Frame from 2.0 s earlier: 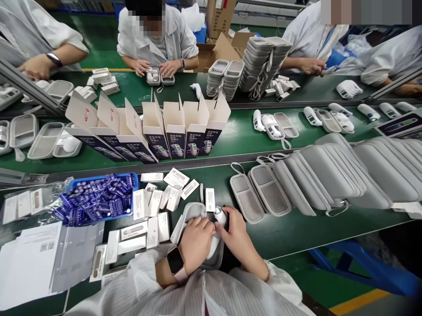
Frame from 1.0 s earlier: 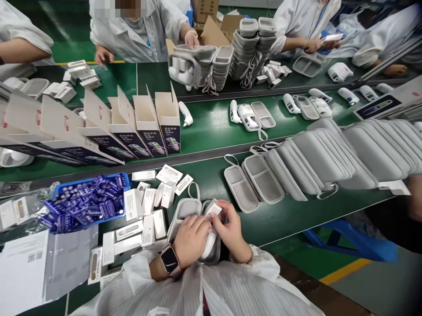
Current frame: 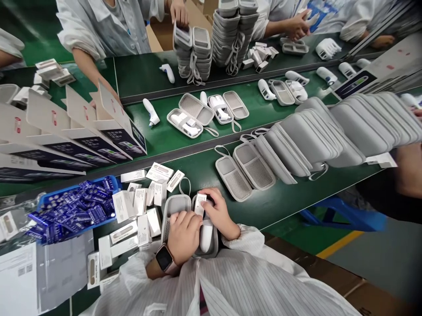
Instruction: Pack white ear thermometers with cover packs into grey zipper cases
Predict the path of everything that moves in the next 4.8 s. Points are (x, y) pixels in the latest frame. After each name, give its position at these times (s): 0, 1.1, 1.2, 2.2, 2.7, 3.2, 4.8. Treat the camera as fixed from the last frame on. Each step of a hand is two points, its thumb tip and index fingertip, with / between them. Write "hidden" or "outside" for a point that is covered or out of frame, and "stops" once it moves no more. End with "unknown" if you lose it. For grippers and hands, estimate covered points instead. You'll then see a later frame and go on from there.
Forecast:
white ear thermometer: (206, 232) (208, 237) (208, 235) (202, 223) (201, 215) (126, 133) (126, 133)
small white cover pack: (200, 205) (200, 225) (201, 225) (194, 235) (193, 225) (113, 135) (113, 135)
white ear thermometer: (265, 90) (265, 90) (265, 90) (265, 90) (265, 90) (265, 90) (237, 141)
left hand: (198, 219)/(201, 224) (198, 218)/(201, 219) (198, 219)/(201, 219) (198, 247)/(204, 217) (191, 235)/(196, 213) (170, 224)/(157, 218) unknown
right hand: (203, 201)/(198, 194) (203, 211)/(195, 209) (206, 211)/(197, 206) (207, 210)/(200, 199) (201, 205)/(198, 196) (204, 206)/(206, 208) (230, 154)/(238, 129)

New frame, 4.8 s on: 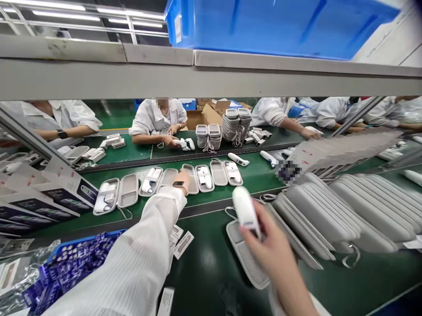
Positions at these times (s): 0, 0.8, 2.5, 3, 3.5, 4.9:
white ear thermometer: (246, 212) (200, 272) stops
white ear thermometer: (238, 159) (238, 159) (238, 159) (193, 167) (206, 171) (222, 265)
right hand: (241, 223)/(246, 199) outside/(229, 293) unknown

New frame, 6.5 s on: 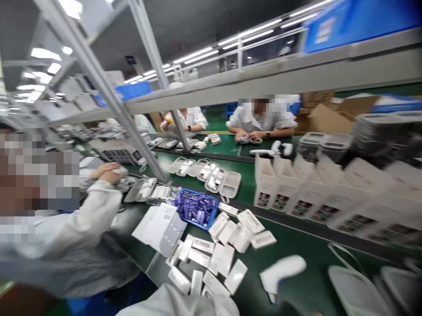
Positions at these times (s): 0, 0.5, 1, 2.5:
grey zipper case: (373, 291) outside outside outside

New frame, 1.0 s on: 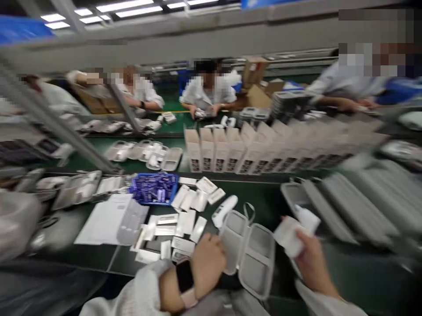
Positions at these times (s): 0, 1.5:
white ear thermometer: (303, 225) (260, 279)
grey zipper case: (247, 252) (247, 242)
small white cover pack: (288, 235) (245, 286)
left hand: (244, 263)/(241, 265) (253, 270)/(252, 271)
right hand: (290, 226)/(283, 221) (266, 260)/(266, 253)

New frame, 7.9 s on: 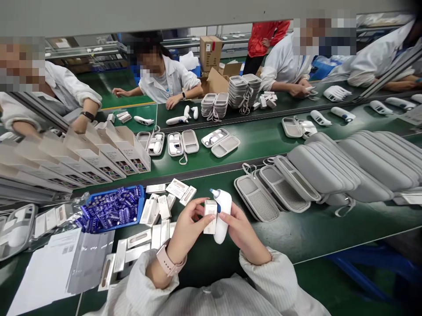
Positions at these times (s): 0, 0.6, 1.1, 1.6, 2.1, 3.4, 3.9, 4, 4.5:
white ear thermometer: (222, 215) (224, 218) (224, 219) (223, 218) (225, 218) (289, 207) (243, 219) (237, 214) (246, 189)
grey zipper case: (260, 197) (260, 197) (260, 197) (260, 197) (260, 197) (228, 209) (212, 214) (212, 214) (217, 217)
small white cover pack: (210, 217) (212, 220) (212, 221) (212, 221) (215, 221) (275, 205) (226, 215) (225, 216) (234, 190)
left hand: (213, 214)/(207, 201) (216, 219)/(209, 205) (216, 221)/(210, 207) (215, 222)/(208, 204) (218, 221)/(210, 203) (209, 206)/(207, 216) (230, 220)/(225, 213) (230, 224)/(222, 213) (227, 213)/(226, 210)
right hand: (219, 213)/(215, 200) (221, 214)/(217, 202) (222, 216)/(218, 203) (221, 214)/(217, 204) (224, 214)/(219, 204) (279, 200)/(278, 191) (233, 214)/(235, 200) (233, 214)/(235, 201) (239, 186)/(244, 181)

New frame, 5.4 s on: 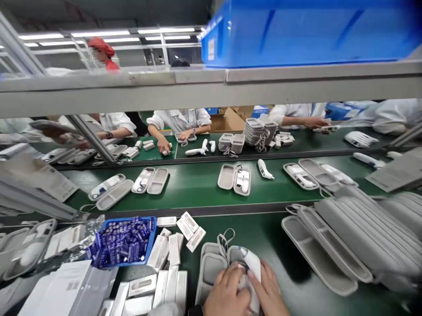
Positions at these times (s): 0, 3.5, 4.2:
white ear thermometer: (249, 265) outside hidden
grey zipper case: (224, 276) outside outside
left hand: (254, 311)/(244, 295) outside outside
right hand: (249, 271)/(248, 261) (256, 276)/(245, 260) (200, 287)/(208, 292)

